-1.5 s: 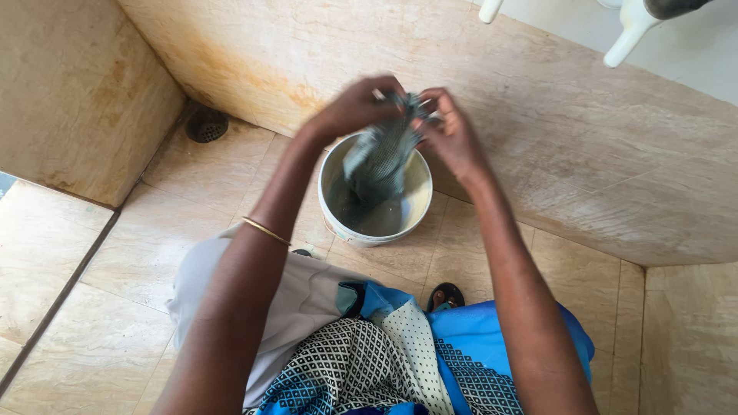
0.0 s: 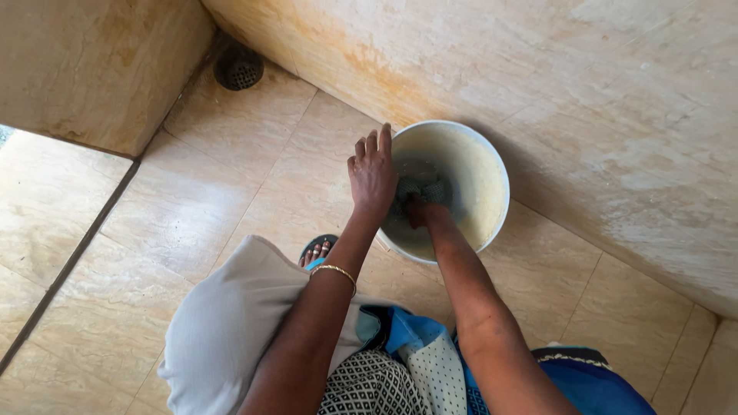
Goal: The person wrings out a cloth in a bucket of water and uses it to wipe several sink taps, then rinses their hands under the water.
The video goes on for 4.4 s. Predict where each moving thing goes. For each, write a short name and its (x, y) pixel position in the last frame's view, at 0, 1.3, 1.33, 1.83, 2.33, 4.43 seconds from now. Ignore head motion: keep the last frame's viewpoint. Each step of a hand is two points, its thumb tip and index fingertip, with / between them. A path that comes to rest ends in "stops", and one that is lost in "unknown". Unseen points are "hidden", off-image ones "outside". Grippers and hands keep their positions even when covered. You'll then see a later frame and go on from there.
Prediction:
green checked cloth: (420, 191) (451, 191) (453, 180) (583, 143) (457, 196) (448, 194)
left hand: (384, 164)/(383, 121) (429, 190)/(441, 150) (433, 190)/(447, 152) (460, 189)/(456, 182) (477, 174)/(469, 160) (473, 160)/(471, 148)
right hand: (416, 220)/(407, 205) (481, 175)/(477, 162) (490, 169)/(487, 156) outside (510, 226)/(507, 189) unknown

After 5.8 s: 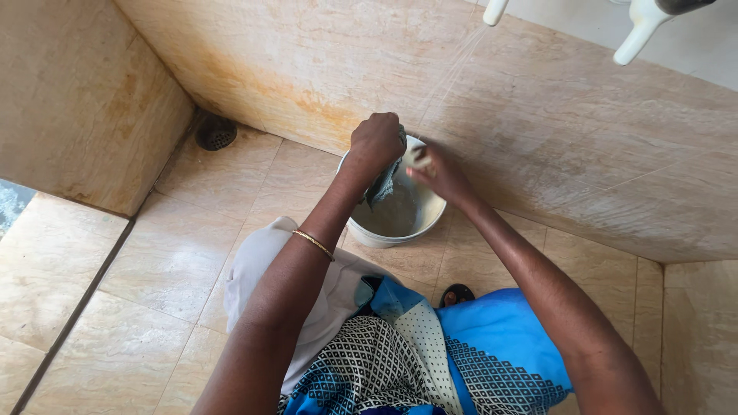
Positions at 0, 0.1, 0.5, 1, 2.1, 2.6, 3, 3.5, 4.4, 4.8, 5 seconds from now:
green checked cloth: (386, 176) (394, 167) (406, 155) (402, 158) (396, 163) (393, 154) (395, 166) (401, 164) (405, 138) (412, 139) (410, 143)
left hand: (396, 138)/(394, 135) (402, 135)/(398, 129) (423, 129)/(407, 127) (418, 135)/(406, 136) (401, 140)/(396, 141) (386, 131)/(383, 135) (391, 138)/(384, 146) (388, 131)/(385, 126) (402, 91)/(399, 82) (415, 103)/(410, 84) (412, 103)/(410, 87)
right hand: (407, 175)/(412, 158) (409, 157)/(416, 133) (422, 134)/(419, 117) (429, 132)/(420, 133) (414, 138)/(423, 131) (430, 139)/(430, 132) (423, 141)/(427, 130) (431, 134)/(432, 132) (462, 103)/(456, 96) stops

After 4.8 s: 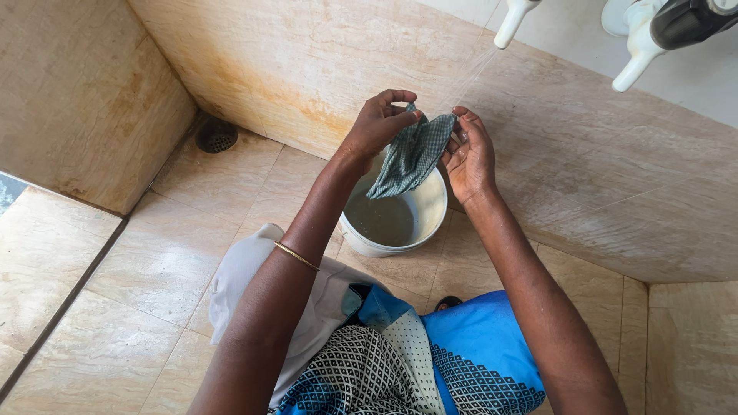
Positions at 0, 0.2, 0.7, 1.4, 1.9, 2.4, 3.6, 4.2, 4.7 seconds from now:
green checked cloth: (413, 152) (410, 156) (402, 154) (408, 178) (392, 175) (406, 164) (413, 148) (406, 127) (422, 151)
left hand: (418, 117)/(413, 98) (414, 117)/(413, 100) (397, 112)/(397, 104) (417, 157)/(415, 148) (400, 147)/(405, 137) (393, 134)/(402, 120) (414, 126)/(424, 109) (352, 116)/(358, 94) (420, 157)/(423, 108)
right hand: (465, 119)/(455, 111) (462, 121)/(455, 112) (453, 130)/(451, 119) (440, 152)/(431, 141) (399, 173)/(409, 159) (414, 156)/(420, 150) (397, 164)/(404, 147) (423, 149)/(443, 110) (424, 145)/(450, 97)

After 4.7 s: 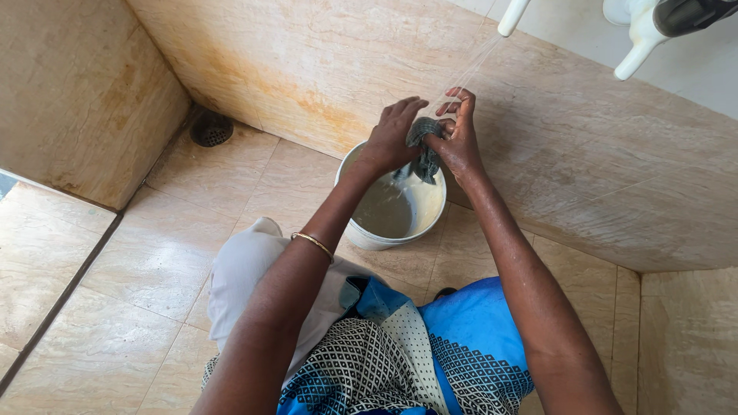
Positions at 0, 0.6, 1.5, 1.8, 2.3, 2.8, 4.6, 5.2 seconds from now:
green checked cloth: (423, 145) (401, 130) (408, 138) (407, 136) (406, 139) (423, 138) (424, 151) (420, 151)
white tap with black handle: (514, 13) (514, 13) outside outside outside outside hidden hidden
left hand: (421, 151)/(424, 102) (404, 129)/(408, 105) (416, 137)/(417, 113) (414, 135)/(415, 111) (412, 135)/(416, 113) (432, 121)/(439, 102) (431, 140)/(439, 120) (427, 143)/(434, 123)
right hand: (425, 140)/(451, 91) (443, 127)/(447, 98) outside outside outside outside unknown

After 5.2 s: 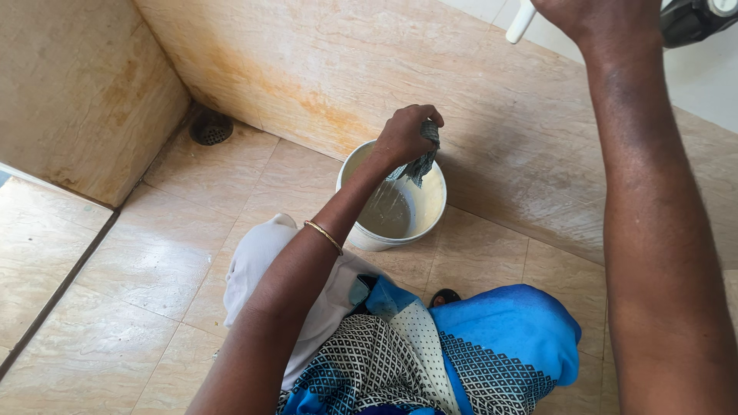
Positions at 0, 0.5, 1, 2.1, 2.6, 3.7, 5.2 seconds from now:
green checked cloth: (423, 152) (426, 141) (424, 140) (422, 138) (443, 130) (422, 147) (408, 146)
left hand: (431, 145)/(438, 125) (430, 131)/(440, 113) (432, 128)/(436, 109) (434, 110)/(434, 89) (452, 103)/(449, 81) (456, 105)/(444, 121) (431, 88)/(422, 121)

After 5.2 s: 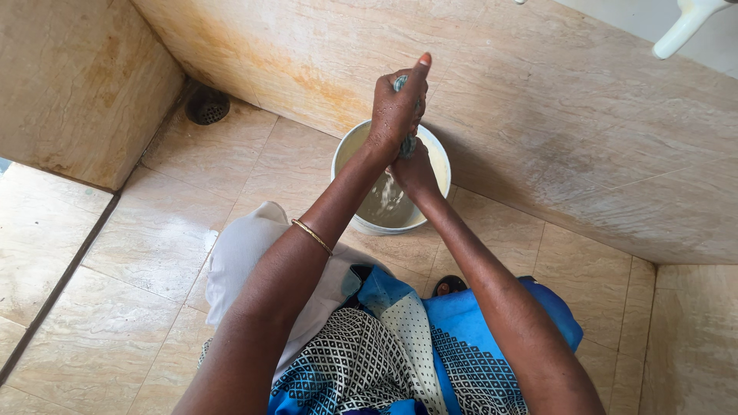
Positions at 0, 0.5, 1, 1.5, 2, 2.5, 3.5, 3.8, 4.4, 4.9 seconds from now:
green checked cloth: (405, 127) (432, 107) (433, 122) (435, 109) (426, 94) (406, 92) (416, 108) (417, 122) (406, 138) (403, 140)
left hand: (428, 59)/(418, 98) (453, 78)/(456, 28) (460, 143)/(490, 116) (477, 115)/(443, 123) (465, 80)/(442, 108) (435, 71)/(424, 101) (439, 46)/(394, 29) (378, 28)/outside (429, 41)/(418, 86) (390, 51)/(393, 92)
right hand: (384, 153)/(393, 151) (399, 136)/(399, 129) (400, 172)/(398, 173) (385, 161)/(400, 165) (394, 139)/(409, 117) (399, 137)/(406, 126) (391, 130)/(414, 89) (442, 144)/(416, 144) (383, 154)/(391, 143) (392, 152)/(410, 120)

